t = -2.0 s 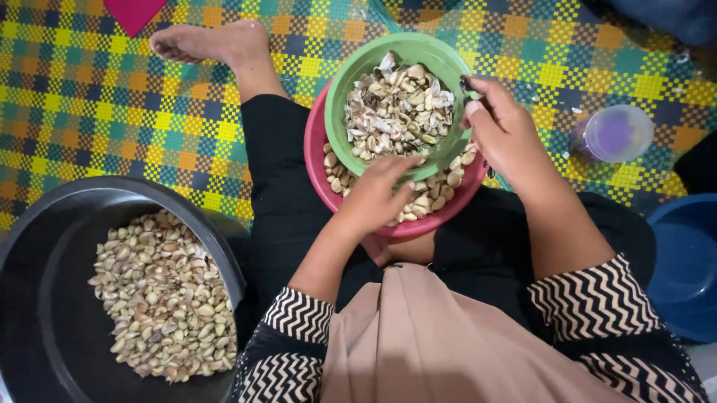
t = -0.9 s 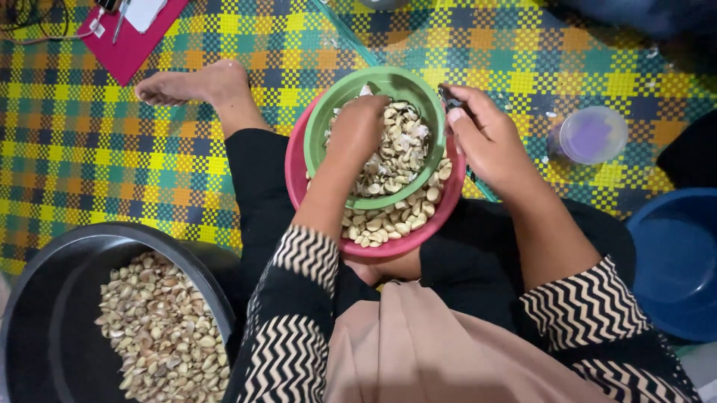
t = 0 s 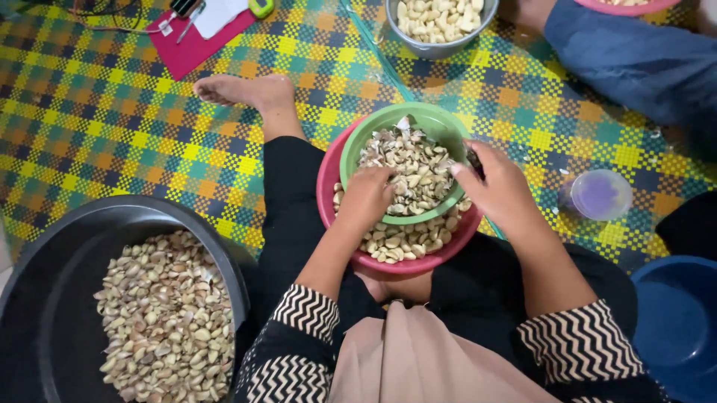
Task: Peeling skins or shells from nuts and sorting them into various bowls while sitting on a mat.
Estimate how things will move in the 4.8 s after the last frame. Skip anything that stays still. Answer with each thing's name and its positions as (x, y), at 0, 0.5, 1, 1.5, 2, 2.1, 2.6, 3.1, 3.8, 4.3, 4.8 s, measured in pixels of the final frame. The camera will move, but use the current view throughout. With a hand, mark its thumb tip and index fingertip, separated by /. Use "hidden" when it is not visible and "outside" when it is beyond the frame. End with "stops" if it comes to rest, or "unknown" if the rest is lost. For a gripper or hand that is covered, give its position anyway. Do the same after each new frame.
green plastic bowl: (407, 163) (407, 163) (411, 183) (366, 134) (385, 188) stops
red plastic basin: (401, 195) (401, 195) (409, 217) (364, 163) (382, 215) (382, 215) (382, 215) (382, 215) (382, 215) (382, 215) (388, 155)
small knife: (473, 158) (471, 160) (502, 183) (482, 179) (429, 232) (418, 235) (424, 241) (434, 221) (483, 263) (498, 209) (455, 217)
pale nut: (391, 179) hidden hidden hidden hidden hidden hidden hidden hidden hidden (326, 196)
left hand: (393, 191)/(394, 175) (398, 213)/(396, 201) (443, 299)/(446, 288) (396, 217)/(396, 203) (316, 301)/(310, 293) (311, 303)/(304, 296) (239, 286)/(229, 279) outside/(178, 399) (277, 367)/(263, 358) (376, 232)/(377, 224) (330, 202)/(323, 189)
right hand: (459, 169)/(469, 144) (466, 170)/(483, 140) (485, 184)/(486, 183) (471, 178)/(474, 166) (413, 236)/(418, 215) (403, 243)/(410, 220) (418, 250)/(413, 229) (424, 231)/(419, 207) (463, 270)/(465, 238) (471, 224)/(465, 188) (389, 220)/(379, 211)

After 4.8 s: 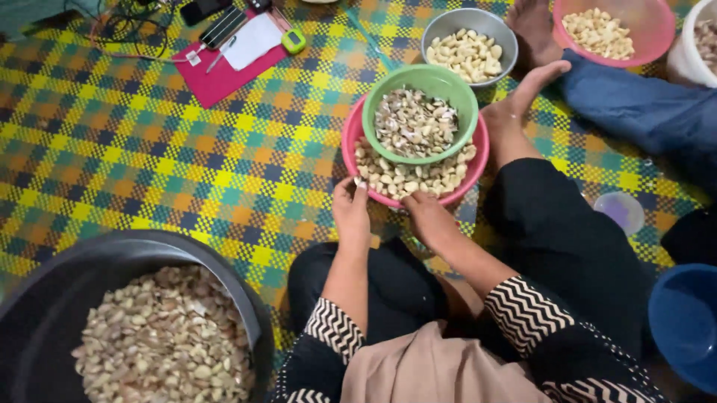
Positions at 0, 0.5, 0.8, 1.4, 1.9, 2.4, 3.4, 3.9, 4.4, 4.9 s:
green plastic bowl: (420, 114) (420, 114) (374, 124) (371, 177) (403, 180) (394, 180) (401, 174) (395, 180) stops
red plastic basin: (416, 146) (411, 152) (387, 163) (391, 203) (424, 206) (415, 203) stops
small knife: (475, 199) (446, 217) (417, 224) (462, 183) (491, 168) (467, 165) (470, 157) (425, 164) (420, 161) (416, 161)
pale nut: (360, 182) (338, 187) (319, 178) (301, 191) (332, 203) (329, 188) (336, 159) (399, 167) (400, 167) (402, 161)
left hand: (363, 187)/(357, 178) (342, 188)/(334, 182) (324, 181)/(315, 170) (301, 192)/(295, 188) (336, 200)/(326, 197) (332, 189)/(325, 182) (342, 163)/(333, 153) (396, 173)/(395, 157) (403, 171)/(398, 156) (407, 166)/(403, 157)
right hand: (412, 214)/(403, 207) (413, 212)/(406, 207) (420, 223)/(413, 218) (457, 195)/(460, 177) (481, 178)/(491, 162) (461, 172)/(469, 158) (455, 164)/(465, 141) (432, 168)/(420, 158) (425, 172)/(416, 155) (421, 172)/(413, 155)

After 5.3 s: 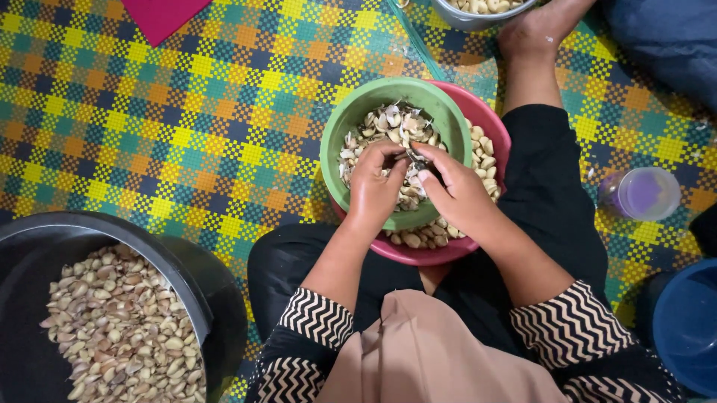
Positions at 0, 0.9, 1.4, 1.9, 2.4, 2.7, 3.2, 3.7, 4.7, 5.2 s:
small knife: (417, 158) (430, 159) (422, 165) (422, 166) (424, 155) (427, 160) (420, 165) (428, 159) (420, 172) (431, 180)
pale nut: (403, 153) (405, 150) (406, 156) (406, 155) (404, 151) (401, 152) (404, 156) (400, 153) (366, 161) hidden
left hand: (405, 162)/(402, 150) (404, 162)/(403, 144) (406, 162)/(405, 145) (405, 163)/(406, 146) (403, 162)/(399, 145) (400, 161)/(393, 143) (404, 167)/(400, 150) (402, 166)/(395, 148) (367, 170)/(362, 155) (414, 240)/(420, 223)
right hand: (421, 176)/(414, 148) (431, 172)/(422, 151) (417, 178)/(413, 147) (418, 178)/(412, 149) (429, 166)/(419, 142) (421, 172)/(418, 146) (417, 179)/(411, 148) (429, 167)/(420, 144) (424, 180)/(420, 166) (435, 184)/(427, 162)

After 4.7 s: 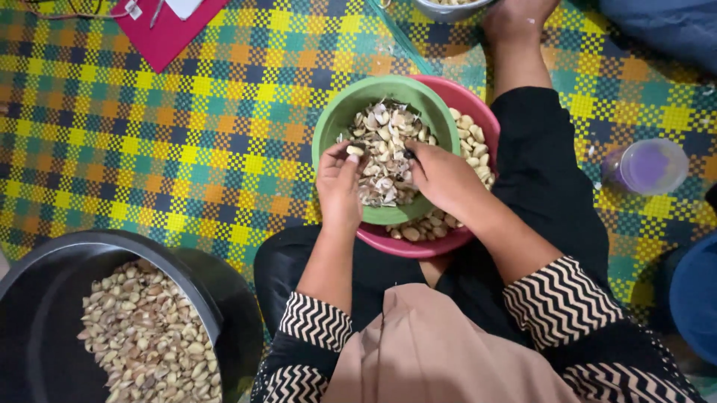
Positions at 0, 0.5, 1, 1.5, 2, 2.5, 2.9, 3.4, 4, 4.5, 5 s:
small knife: (409, 154) (421, 161) (428, 157) (420, 149) (411, 158) (411, 157) (404, 159) (417, 147) (402, 157) stops
pale nut: hidden hidden hidden (377, 163) (395, 148) (394, 151) (393, 152) (384, 146) (387, 148) stops
left hand: (357, 159)/(350, 145) (411, 222)/(416, 205) (392, 161)/(398, 160) (369, 170)/(371, 154) (395, 157)/(391, 139) (396, 158)/(393, 139) (394, 158)/(392, 139) (377, 154)/(378, 134) (385, 156)/(381, 140) stops
right hand: (412, 162)/(409, 149) (424, 165)/(416, 143) (427, 166)/(425, 147) (421, 162)/(415, 146) (411, 172)/(401, 146) (412, 169)/(400, 147) (407, 169)/(395, 147) (420, 159)/(411, 136) (399, 168)/(391, 143) (412, 170)/(397, 147) (402, 168)/(393, 142)

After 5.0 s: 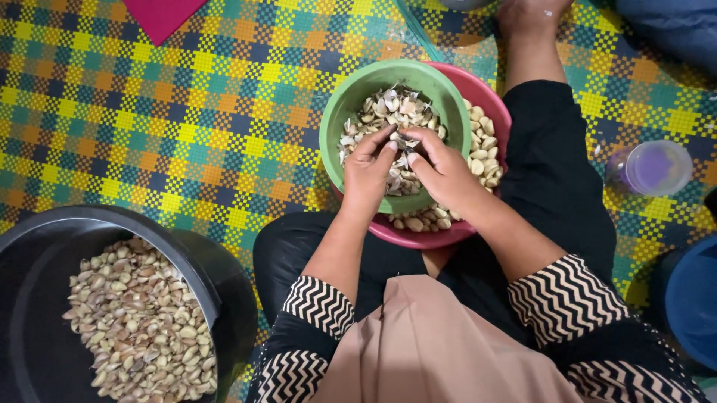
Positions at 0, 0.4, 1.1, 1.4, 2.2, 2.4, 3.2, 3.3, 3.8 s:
small knife: (409, 147) (412, 141) (410, 146) (410, 144) (423, 138) (416, 149) (408, 147) stops
right hand: (408, 157)/(400, 130) (416, 150)/(401, 134) (415, 153)/(402, 139) (415, 153)/(403, 137) (424, 150)/(417, 133) (415, 158)/(409, 133) (411, 159)/(404, 133) stops

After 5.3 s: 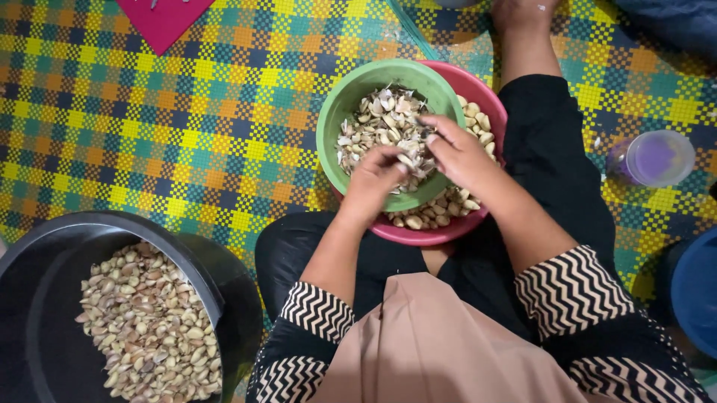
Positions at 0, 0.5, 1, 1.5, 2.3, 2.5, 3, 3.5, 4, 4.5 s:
small knife: (428, 129) (435, 125) (435, 131) (417, 142) (394, 149) (395, 151) (396, 146) (410, 140) (409, 139) (399, 151)
left hand: (404, 172)/(403, 155) (382, 142)/(393, 129) (385, 140)/(392, 128) (372, 155)/(367, 136) (382, 153)/(375, 137) (382, 152)/(375, 136) (386, 154)/(378, 138) (380, 151)/(376, 133) (374, 147)/(377, 133) (379, 151)/(382, 134)
right hand: (431, 139)/(418, 122) (438, 137)/(430, 126) (424, 141)/(431, 133) (416, 154)/(411, 129) (396, 160)/(384, 133) (396, 161)/(386, 135) (398, 157)/(387, 132) (415, 146)/(405, 135) (415, 155)/(404, 136) (403, 166)/(395, 142)

